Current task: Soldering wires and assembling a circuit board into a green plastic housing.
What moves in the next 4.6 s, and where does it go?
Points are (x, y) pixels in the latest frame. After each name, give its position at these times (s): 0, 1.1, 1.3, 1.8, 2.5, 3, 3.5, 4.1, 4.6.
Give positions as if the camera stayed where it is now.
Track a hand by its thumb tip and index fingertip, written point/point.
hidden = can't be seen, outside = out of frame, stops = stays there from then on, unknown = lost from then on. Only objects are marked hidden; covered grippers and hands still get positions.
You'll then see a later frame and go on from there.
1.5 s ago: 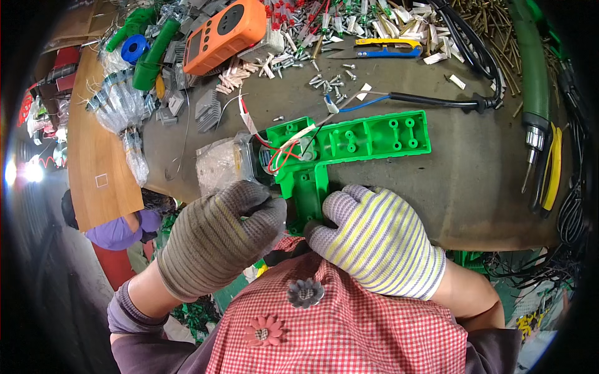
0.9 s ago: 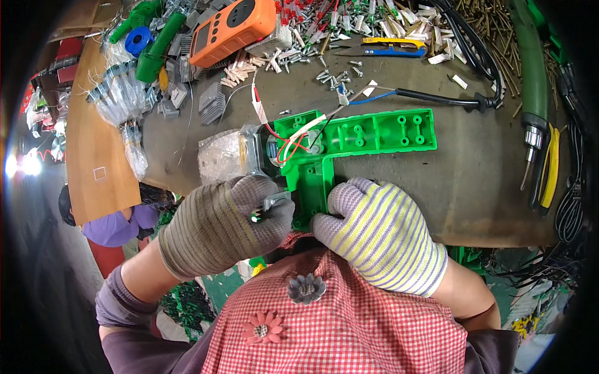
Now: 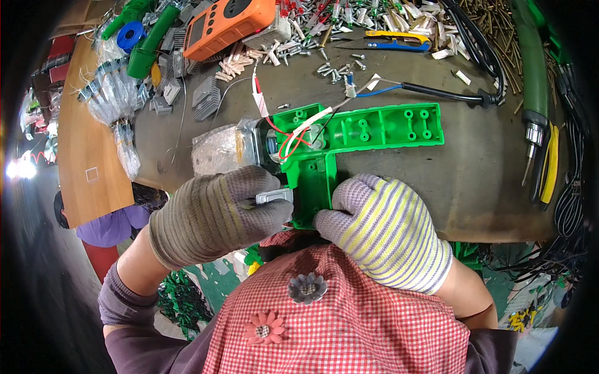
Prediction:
grey finned heat sink: (274, 196) hidden hidden (283, 212) stops
left hand: (260, 232)/(280, 212) (377, 307)/(422, 226) (356, 310)/(400, 242) outside outside unknown
right hand: (332, 240)/(335, 226) (342, 235)/(326, 211) (346, 229)/(333, 209) (374, 204)/(369, 197) (374, 190)/(369, 181) (370, 184)/(365, 175) (283, 313)/(286, 121) (379, 249)/(365, 225) (461, 228)/(455, 220)

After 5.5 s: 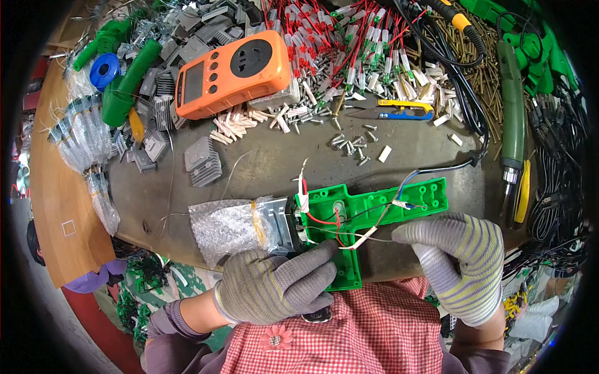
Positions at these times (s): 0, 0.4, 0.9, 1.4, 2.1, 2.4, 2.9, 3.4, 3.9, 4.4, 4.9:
metal thermostat with lead wire: hidden hidden hidden hidden (359, 300) (359, 300) (359, 300) (359, 300) (379, 305) (347, 267) (335, 264)
green plastic housing with heating plate: (344, 215) (346, 216) (345, 211) (346, 206) (333, 215) (335, 223) stops
left hand: (322, 299)/(326, 270) (322, 300)/(324, 272) (325, 297)/(325, 268) (332, 293)/(336, 262) (302, 246)/(291, 198) (330, 288)/(338, 265) (338, 277)/(345, 245) (336, 279)/(334, 264) (339, 268)/(350, 246) (344, 264)/(354, 236) (324, 296)/(328, 281)
right hand: (415, 245)/(403, 235) (415, 256)/(403, 245) (376, 254)/(355, 224) (359, 248)/(338, 213) (348, 268)/(323, 216) (361, 256)/(335, 215) (362, 257)/(340, 217) (367, 307)/(385, 275) (373, 310)/(393, 296) (367, 254)/(376, 226) (350, 276)/(362, 258)

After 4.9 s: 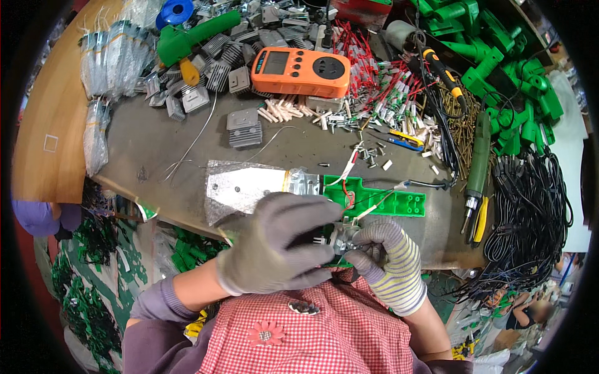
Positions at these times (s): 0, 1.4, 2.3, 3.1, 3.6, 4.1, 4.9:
black and orange soldering iron: (442, 73) (479, 80) (447, 196) (447, 193) (445, 191) (445, 191) (448, 196)
short piece of solder wire: (273, 137) (280, 140) (326, 216) (334, 223) (274, 158) hidden hidden
left hand: (323, 273)/(344, 244) (273, 157)/(266, 138) (302, 224)/(314, 207) (313, 235)/(324, 215) (274, 163)/(269, 140) (345, 183)/(336, 167) (347, 216)/(343, 211)
right hand: (348, 258)/(360, 241) (466, 81)/(473, 67) (475, 174)/(464, 174) (480, 180)/(466, 166) (479, 174)/(464, 164) (475, 169)/(462, 163) (480, 181)/(466, 170)

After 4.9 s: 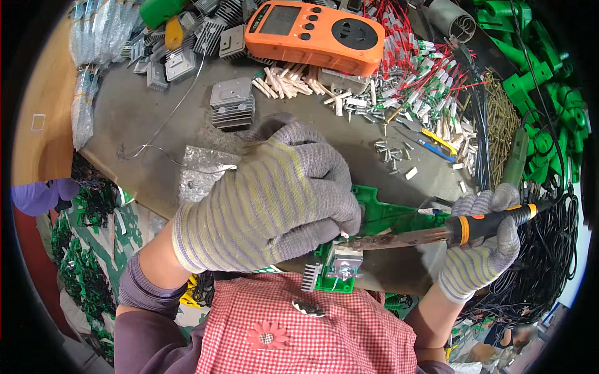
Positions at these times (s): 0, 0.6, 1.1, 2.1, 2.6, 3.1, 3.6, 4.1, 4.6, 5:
black and orange soldering iron: (472, 228) (471, 234) (475, 253) (464, 253) (466, 253) (465, 253) (466, 252) (462, 245) stops
short piece of solder wire: hidden hidden hidden hidden hidden hidden hidden (249, 154) (340, 235) (344, 238)
left hand: (346, 235)/(343, 226) (333, 233)/(336, 226) (329, 229)/(336, 223) (322, 238)/(333, 227) (320, 243)/(333, 233) (320, 243)/(330, 235) (323, 242)/(332, 233) (247, 186)/(238, 147) (297, 237)/(319, 223) (308, 252)/(337, 231)
right hand: (512, 222)/(498, 199) (513, 232)/(501, 204) (514, 251)/(503, 235) (502, 247)/(493, 234) (502, 246)/(492, 233) (503, 248)/(492, 234) (504, 247)/(492, 233) (495, 245)/(487, 222) (491, 246)/(487, 218) (491, 248)/(485, 218)

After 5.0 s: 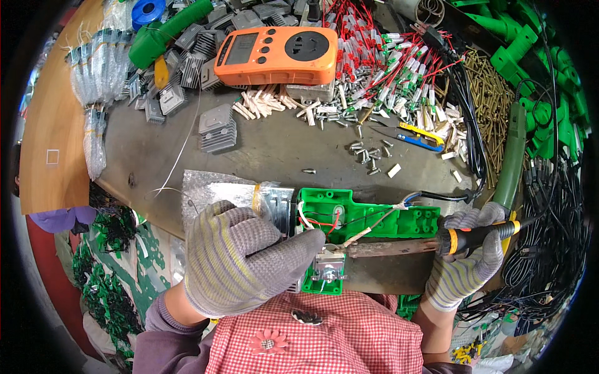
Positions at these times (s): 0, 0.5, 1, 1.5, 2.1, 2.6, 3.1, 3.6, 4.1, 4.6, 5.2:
black and orange soldering iron: (462, 239) (463, 239) (458, 239) (460, 240) (463, 246) (465, 245) (476, 253) (498, 243) (489, 49) (466, 42) (466, 42)
short piece of solder wire: (328, 245) hidden hidden hidden hidden hidden hidden hidden hidden (239, 177) (239, 177)
left hand: (296, 261)/(316, 239) (264, 223)/(272, 200) (379, 215)/(398, 201) (342, 232)/(370, 176) (338, 233)/(371, 185) (335, 233)/(366, 185) (332, 236)/(360, 193) (334, 234)/(367, 190) (339, 239)/(372, 194) (332, 240)/(365, 192) (329, 252)/(358, 184)
right hand: (495, 240)/(486, 208) (494, 234)/(486, 213) (488, 235)/(477, 210) (497, 231)/(488, 213) (498, 242)/(490, 222) (504, 241)/(492, 223) (511, 244)/(500, 225) (530, 235)/(521, 219) (472, 60)/(473, 38) (414, 187)/(402, 176) (348, 246)/(349, 222)

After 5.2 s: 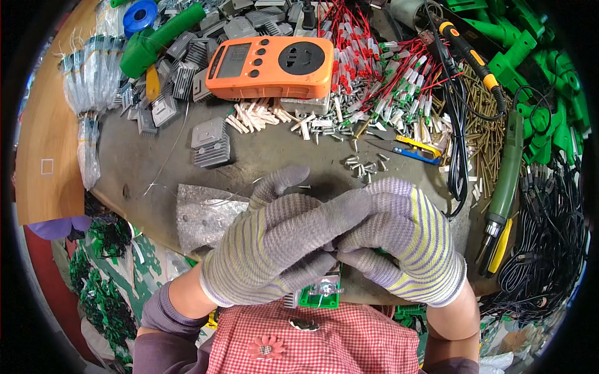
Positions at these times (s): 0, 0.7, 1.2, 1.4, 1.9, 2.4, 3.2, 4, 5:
metal thermostat with lead wire: (324, 285) (324, 285) (330, 267) (331, 268) (329, 268) (328, 266) (322, 268) (322, 262) (318, 266)
left hand: (325, 265)/(353, 200) (334, 261)/(363, 194) (316, 290)/(332, 293) (326, 286)/(309, 286) (322, 286)/(309, 287) (313, 293)/(334, 294) (314, 287)/(324, 290) (303, 244)/(301, 218) (298, 249)/(309, 235)
right hand: (344, 260)/(345, 237) (343, 259)/(344, 245) (349, 249)/(342, 238) (351, 250)/(343, 240) (346, 246)/(341, 241) (346, 241)/(341, 235) (333, 264)/(338, 244) (326, 292)/(316, 278) (321, 295)/(312, 283)

